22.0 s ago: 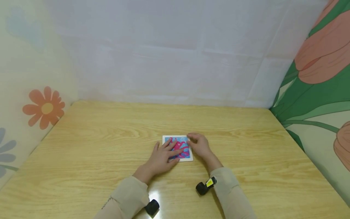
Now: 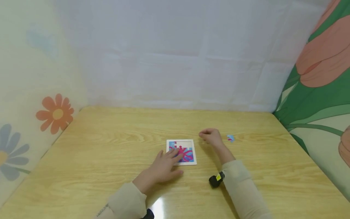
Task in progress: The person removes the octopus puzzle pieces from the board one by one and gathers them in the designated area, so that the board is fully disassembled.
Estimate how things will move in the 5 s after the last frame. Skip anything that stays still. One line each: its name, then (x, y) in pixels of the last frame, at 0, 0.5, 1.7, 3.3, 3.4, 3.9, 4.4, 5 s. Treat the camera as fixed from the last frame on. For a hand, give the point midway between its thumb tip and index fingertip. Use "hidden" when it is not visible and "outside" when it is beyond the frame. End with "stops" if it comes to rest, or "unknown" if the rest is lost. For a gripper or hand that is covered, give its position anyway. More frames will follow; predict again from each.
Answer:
right hand: (188, 133) (178, 136) (167, 143) (166, 143) (166, 142) stops

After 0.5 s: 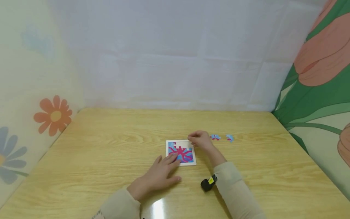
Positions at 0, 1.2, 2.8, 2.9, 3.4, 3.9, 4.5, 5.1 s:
right hand: (177, 137) (166, 143) (165, 143) (165, 143) (165, 142) stops

